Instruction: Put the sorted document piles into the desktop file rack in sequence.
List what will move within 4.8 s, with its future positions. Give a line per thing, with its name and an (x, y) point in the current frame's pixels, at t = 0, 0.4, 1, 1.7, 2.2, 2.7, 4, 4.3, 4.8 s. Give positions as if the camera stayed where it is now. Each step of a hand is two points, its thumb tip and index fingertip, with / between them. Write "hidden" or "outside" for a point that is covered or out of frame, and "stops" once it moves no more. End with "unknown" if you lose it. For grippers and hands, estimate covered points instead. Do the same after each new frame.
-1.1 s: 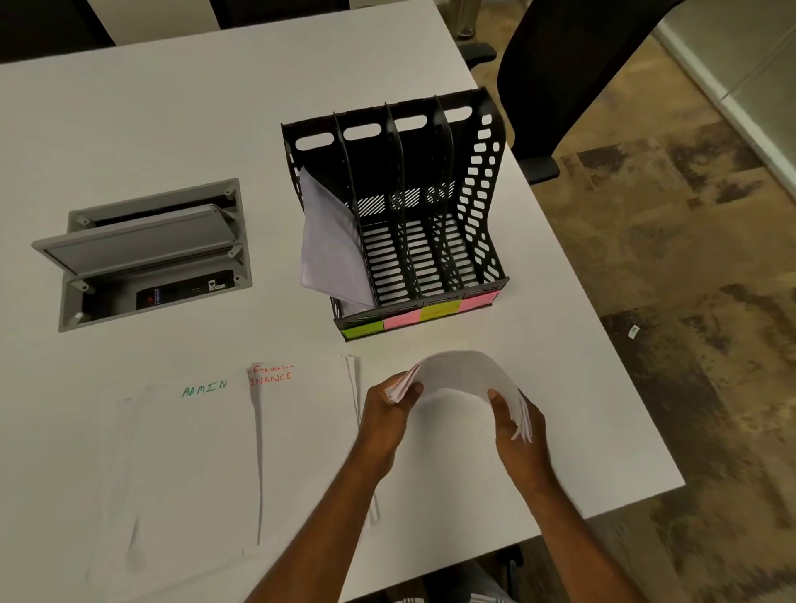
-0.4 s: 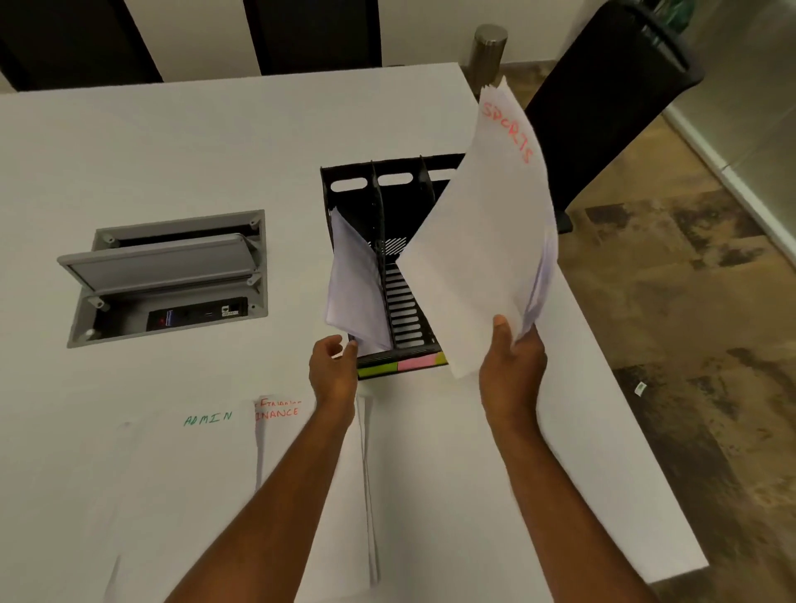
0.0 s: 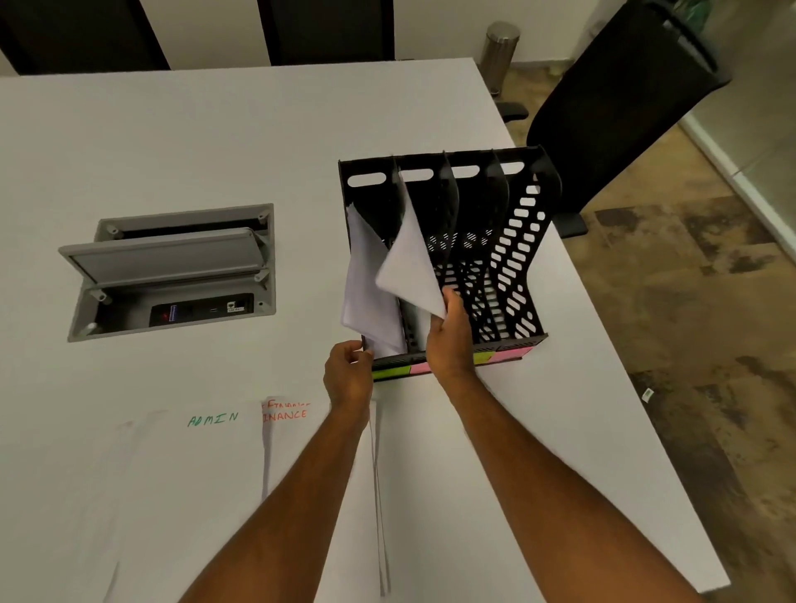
paper stack labeled SPORTS: (413, 264) (413, 288) stops
paper stack labeled FINANCE: (323, 495) (323, 495) (312, 499) (324, 486) (424, 470) (468, 456) (585, 272) (509, 223) (464, 274)
left hand: (365, 351)/(359, 347) (344, 391)/(340, 385) (316, 507)/(292, 489) (300, 499)/(282, 475) (378, 452)/(370, 423) (419, 451)/(424, 432) (390, 383)/(388, 353) (411, 398)/(391, 351) (411, 402)/(390, 350)
right hand: (431, 318)/(444, 290) (421, 387)/(448, 349) (358, 502)/(383, 491) (388, 489)/(387, 473) (477, 488)/(485, 460) (493, 468)/(492, 445) (570, 348)/(573, 323) (506, 312)/(524, 277) (459, 326)/(485, 294)

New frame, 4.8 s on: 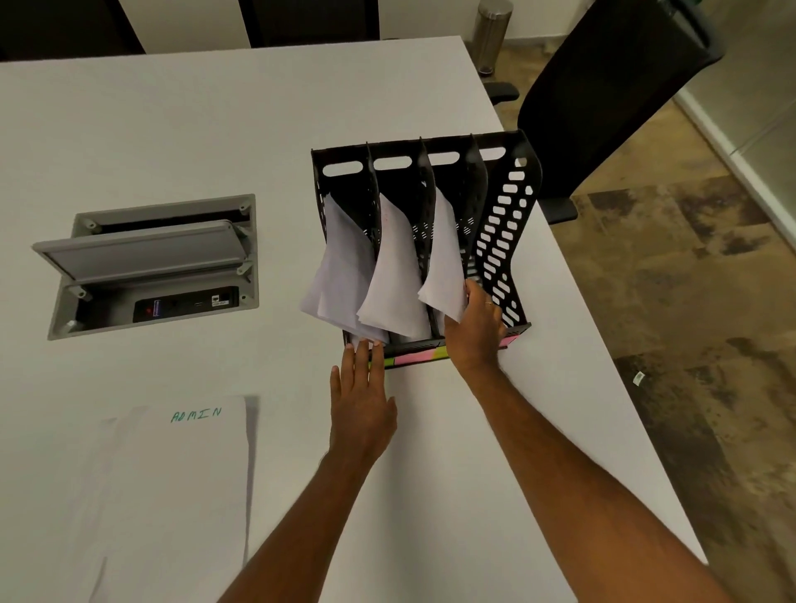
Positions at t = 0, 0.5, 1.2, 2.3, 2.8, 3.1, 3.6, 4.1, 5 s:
paper stack labeled ADMIN: (172, 504) (172, 504) (193, 502) (416, 455) (444, 436) (498, 385) (587, 301) (517, 216) (492, 269)
left hand: (393, 394)/(372, 342) (229, 456)/(195, 438) (131, 524)/(122, 519) (353, 464)/(365, 447) (400, 437)/(406, 418) unknown
right hand: (441, 317)/(467, 284) (365, 458)/(380, 425) (231, 526)/(252, 487) (430, 463)/(445, 440) (483, 452)/(482, 438) unknown

